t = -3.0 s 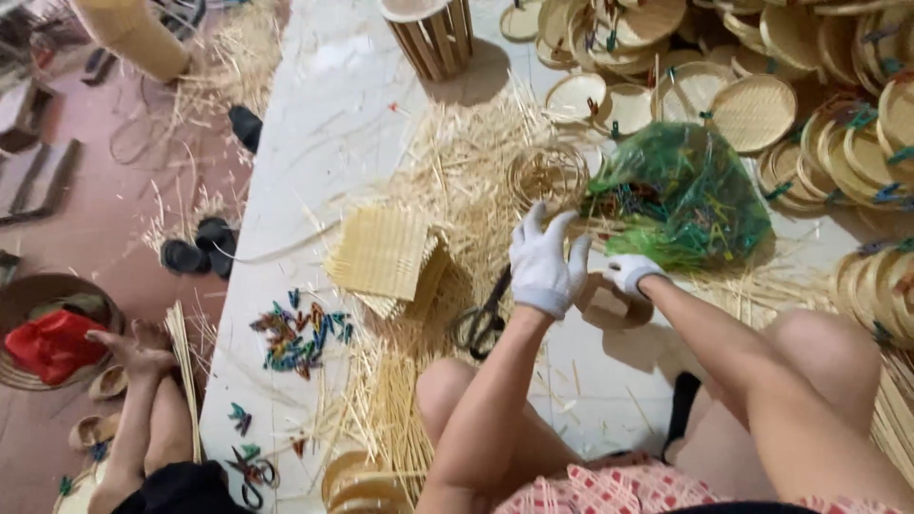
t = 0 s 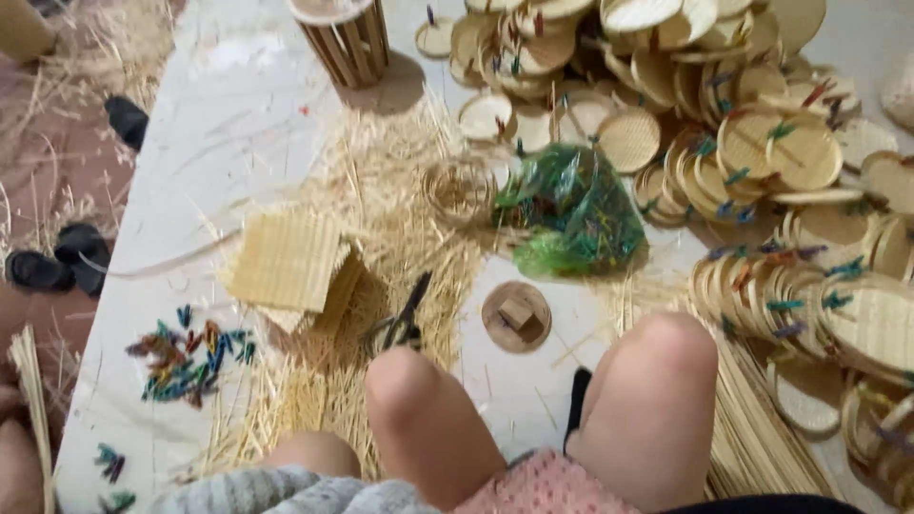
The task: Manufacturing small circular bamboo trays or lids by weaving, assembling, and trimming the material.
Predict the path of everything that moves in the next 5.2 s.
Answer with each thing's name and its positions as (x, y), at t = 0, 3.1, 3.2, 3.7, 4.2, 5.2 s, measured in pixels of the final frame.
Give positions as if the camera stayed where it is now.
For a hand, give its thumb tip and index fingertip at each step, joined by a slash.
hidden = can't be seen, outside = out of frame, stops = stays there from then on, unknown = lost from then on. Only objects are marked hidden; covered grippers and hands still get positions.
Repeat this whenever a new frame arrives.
round wooden mold with block handle: (516, 317) (516, 317) (516, 317) (516, 317) (516, 317) (496, 340)

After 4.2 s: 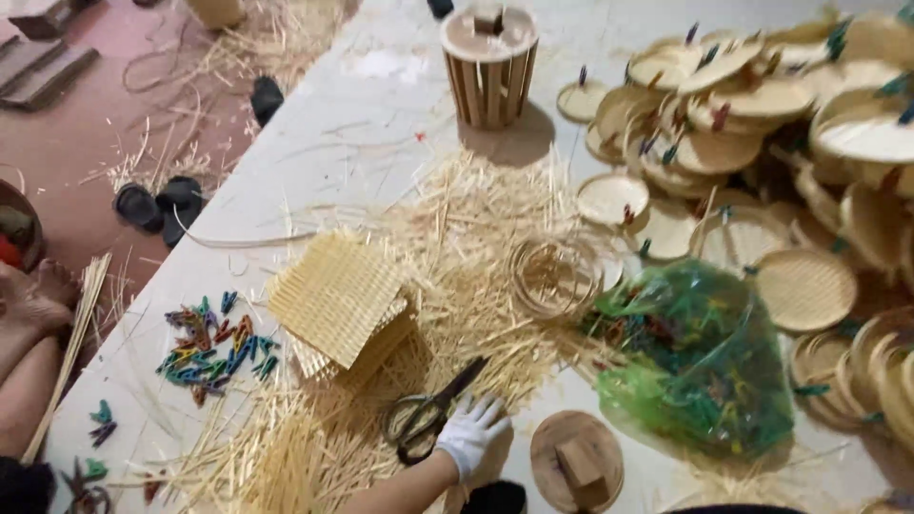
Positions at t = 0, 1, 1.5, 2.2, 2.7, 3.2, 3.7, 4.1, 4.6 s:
round wooden mold with block handle: (577, 461) (581, 446) (565, 476) (559, 485) (574, 476) (566, 468) (484, 329) stops
small round woven bamboo tray: hidden hidden hidden hidden (561, 489) (557, 485) (559, 470) (556, 471) (565, 469)
left hand: (489, 441)/(502, 419) (542, 416)/(542, 407) (553, 425)/(552, 428) (557, 428)/(554, 437) (570, 512)/(604, 481) (569, 491)/(588, 473) (515, 388)/(532, 380) (539, 421)/(530, 420) (521, 451)/(515, 448)
right hand: (888, 434)/(859, 408) (602, 420)/(601, 422) (588, 443)/(584, 443) (588, 447)/(578, 450) (589, 445)/(590, 447) (591, 450)/(589, 450) (571, 420)/(570, 424) (556, 422)/(559, 421) (602, 446)/(600, 439)

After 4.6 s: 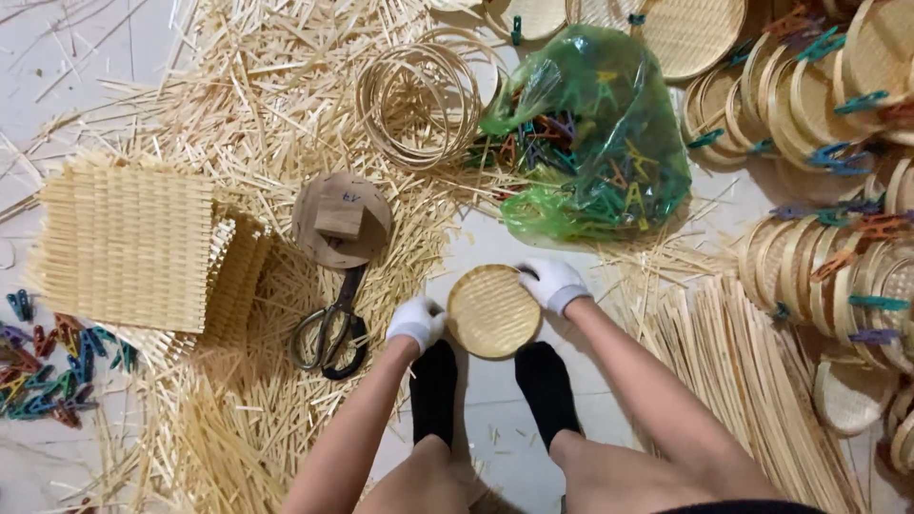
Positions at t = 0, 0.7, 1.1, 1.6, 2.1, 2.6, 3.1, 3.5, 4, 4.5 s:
small round woven bamboo tray: (493, 311) (492, 328) (485, 327) (486, 321) (484, 330) (479, 327) (487, 316) (490, 333) (489, 312) (486, 310)
left hand: (447, 316)/(441, 314) (474, 289)/(468, 288) (456, 293)/(453, 284) (456, 284)/(453, 277) (460, 292)/(458, 291) (457, 289)/(456, 286) (464, 279)/(462, 275) (465, 295)/(462, 293) (454, 289)/(447, 283) (453, 289)/(445, 284)
right hand: (519, 275)/(516, 266) (494, 284)/(497, 280) (522, 317)/(530, 307) (500, 281)/(502, 277) (481, 283)/(485, 281) (496, 287)/(498, 283) (512, 281)/(510, 277) (489, 285)/(491, 284) (572, 303)/(573, 292) (697, 366)/(704, 365)

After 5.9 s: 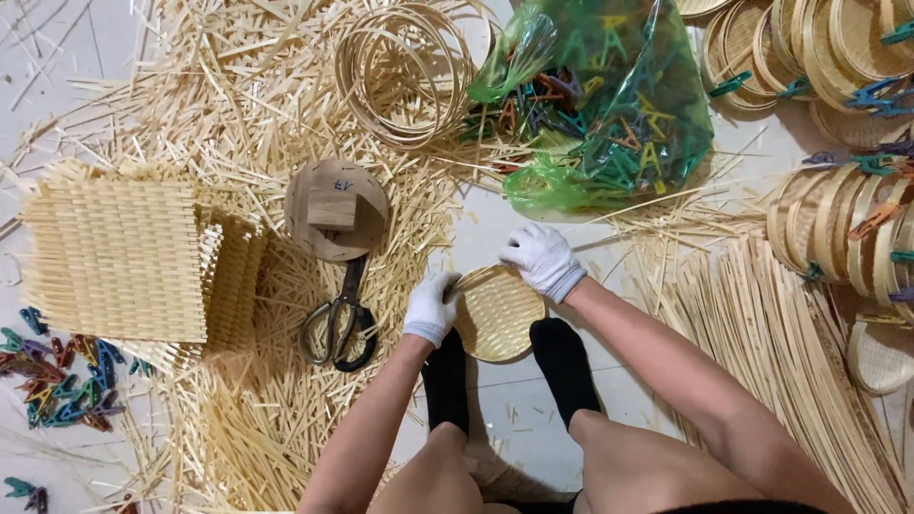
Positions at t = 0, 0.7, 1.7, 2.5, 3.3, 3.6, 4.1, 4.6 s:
long thin bamboo rim strip: (586, 243) (602, 258) (593, 307) (591, 315) (598, 318) (596, 318) (592, 315) (581, 312)
green plastic bag of clothespins: (597, 100) (597, 100) (597, 100) (611, 106) (620, 100) (606, 104) stops
teal plastic clothespin: hidden hidden hidden hidden hidden hidden (578, 177) (508, 245)
left hand: (459, 293)/(458, 278) (476, 280)/(461, 279) stops
right hand: (510, 262)/(505, 259) (501, 267)/(502, 260) (504, 272)/(519, 254) (643, 231)/(637, 227) (622, 188)/(667, 105) (598, 189)/(602, 150) (574, 187)/(587, 180) (501, 255)/(498, 249)

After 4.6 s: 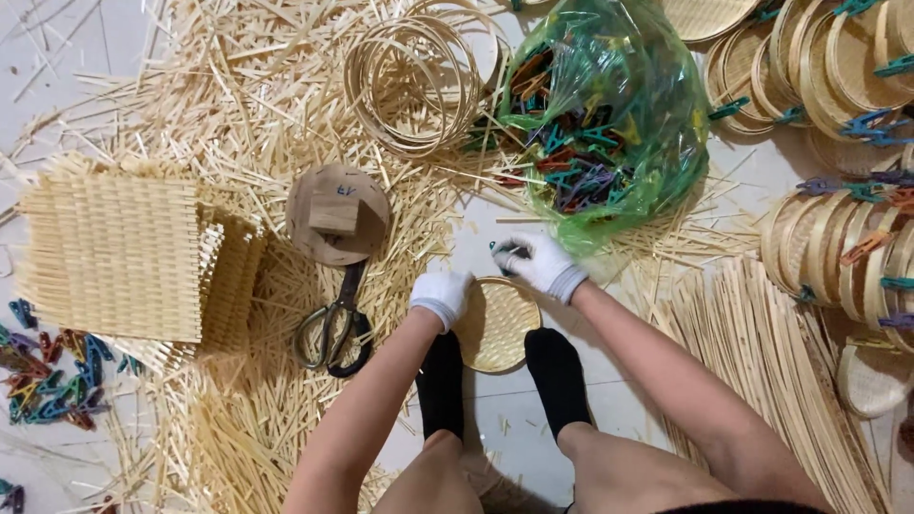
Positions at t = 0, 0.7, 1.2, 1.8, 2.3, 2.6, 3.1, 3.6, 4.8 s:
small round woven bamboo tray: (493, 324) (488, 322) (518, 301) (514, 307) (496, 321) stops
long thin bamboo rim strip: (576, 320) (578, 319) (598, 164) (555, 261) (494, 277) (488, 278) (493, 277) (482, 277) (474, 284)
teal plastic clothespin: (506, 251) (486, 273) (468, 308) (464, 322) (462, 356) (464, 358) (466, 359) (516, 367) (544, 323)
left hand: (467, 288)/(466, 285) (458, 287)/(460, 282) (453, 289)/(450, 287) (476, 288)/(465, 281) (453, 317)/(449, 312) (460, 292)/(454, 288) (489, 270)/(501, 257) (452, 307)/(443, 295) (459, 309)/(448, 299)
right hand: (498, 261)/(496, 255) (512, 296)/(519, 277) (487, 259)/(482, 260) (549, 264)/(555, 262) (511, 283)/(507, 273) (508, 287)/(507, 281) (509, 280)/(510, 272) (516, 286)/(519, 272) (512, 269)/(518, 265)

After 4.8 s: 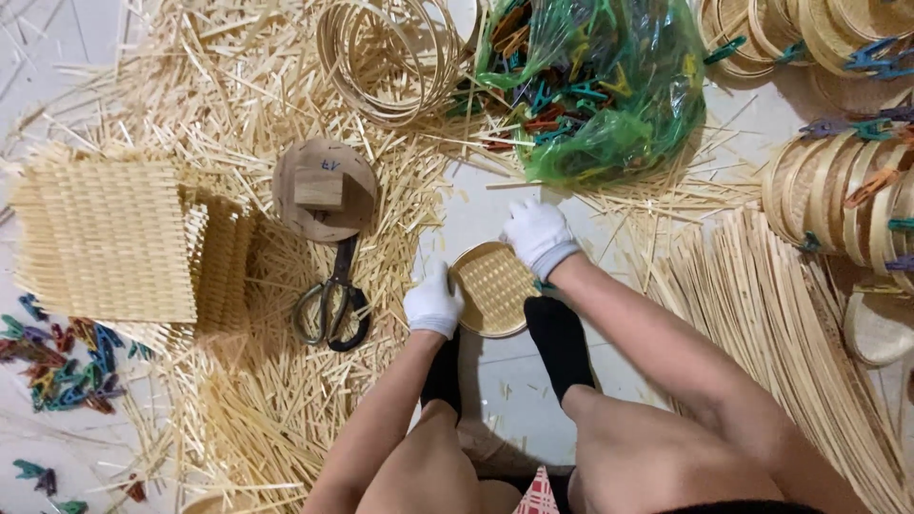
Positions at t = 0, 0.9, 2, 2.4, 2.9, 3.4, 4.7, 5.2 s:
small round woven bamboo tray: (494, 288) (494, 291) (494, 292) (495, 291) (492, 286) (489, 290) (491, 206) (653, 47)
long thin bamboo rim strip: (470, 253) (495, 335) (498, 336) (497, 335) (495, 330) (493, 334) (482, 264) (589, 101)
teal plastic clothespin: (543, 287) hidden hidden hidden (525, 253) (503, 245) (563, 200) (742, 51)
left hand: (456, 279)/(445, 270) (483, 260)/(495, 236) (463, 255)/(459, 254) (464, 249)/(463, 250) (461, 252)/(462, 252) (461, 253)/(460, 252) (437, 232)/(439, 230) (419, 247)/(421, 235)
right hand: (506, 235)/(513, 230) (511, 244)/(508, 239) (503, 257)/(500, 248) (514, 252)/(507, 238) (506, 278)/(524, 242) (494, 251)/(503, 234) (556, 205)/(568, 184) (712, 71)/(703, 54)

